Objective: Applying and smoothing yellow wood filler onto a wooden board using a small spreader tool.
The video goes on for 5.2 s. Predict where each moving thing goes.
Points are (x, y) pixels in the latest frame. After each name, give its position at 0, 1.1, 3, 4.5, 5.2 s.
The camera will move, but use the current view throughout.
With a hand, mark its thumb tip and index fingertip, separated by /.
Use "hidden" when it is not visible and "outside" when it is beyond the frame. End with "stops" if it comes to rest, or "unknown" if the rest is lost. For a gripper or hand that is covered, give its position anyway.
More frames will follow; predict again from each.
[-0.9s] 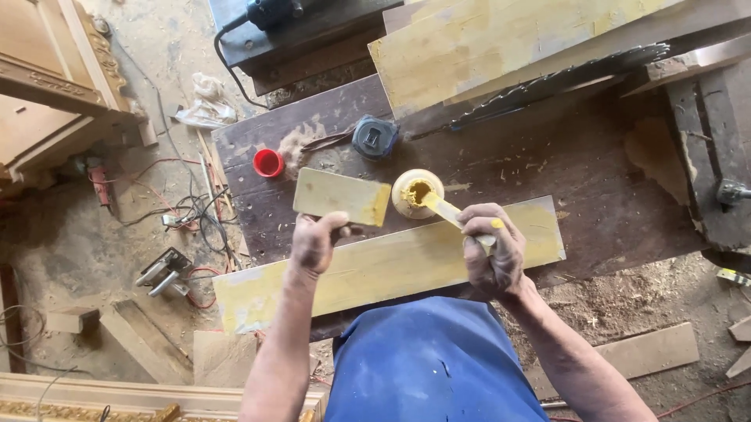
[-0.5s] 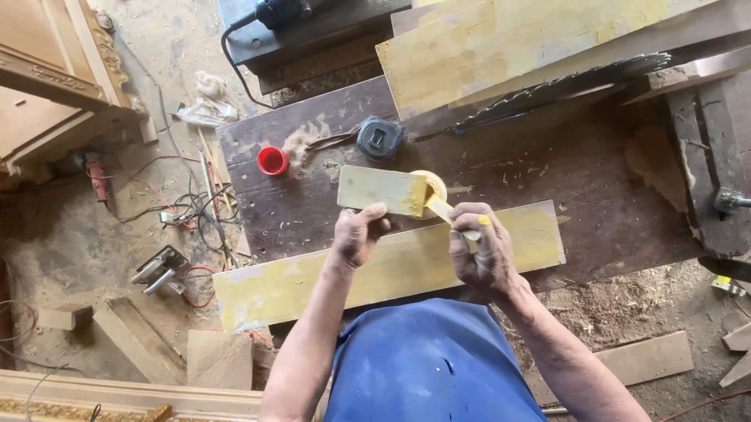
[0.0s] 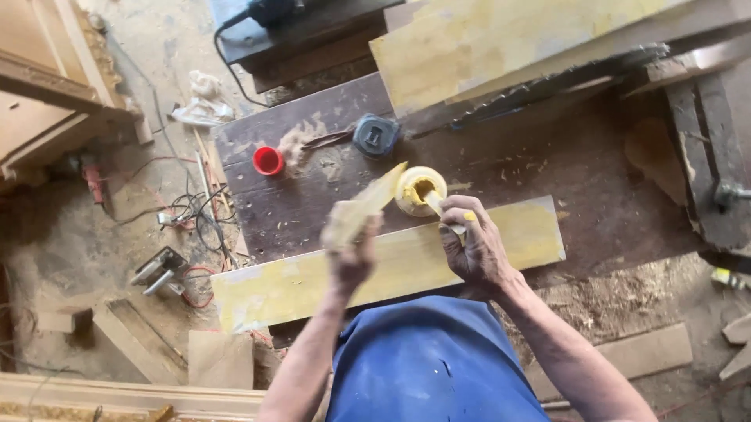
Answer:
wide rectangular filler spreader: (370, 203) (344, 224) (217, 321) (261, 259) (285, 225)
narrow white scoop stick: (444, 212) (448, 200) (421, 192) stops
long narrow wooden board: (390, 265) (390, 265) (394, 264) (408, 256) (412, 260)
left hand: (371, 224)/(381, 208) (342, 232)/(344, 228) (221, 333)/(221, 324) (267, 273)/(273, 286) (276, 229)/(277, 226)
right hand: (443, 223)/(446, 221) (450, 208)/(453, 206) (539, 249)/(566, 229) (434, 255)/(431, 239) (421, 292)/(391, 248)

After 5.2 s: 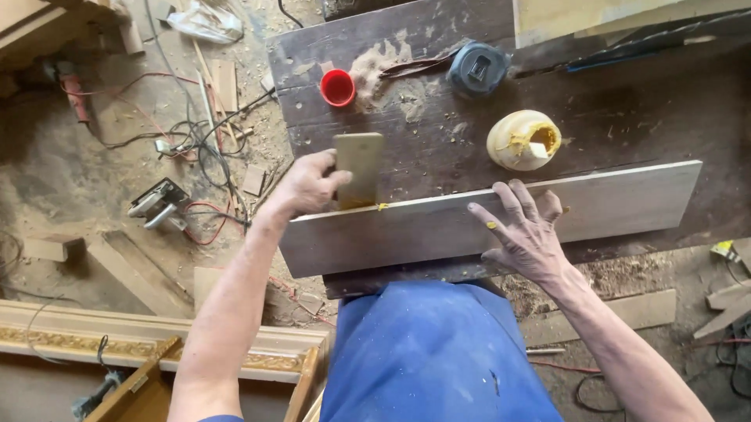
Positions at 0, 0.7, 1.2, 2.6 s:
wide rectangular filler spreader: (358, 170) (345, 194) (278, 246) (367, 261)
long narrow wooden board: (487, 220) (482, 218) (488, 214) (503, 214)
left hand: (349, 173)/(348, 170) (335, 200)/(335, 201) (291, 254)/(284, 253) (373, 286)/(368, 271)

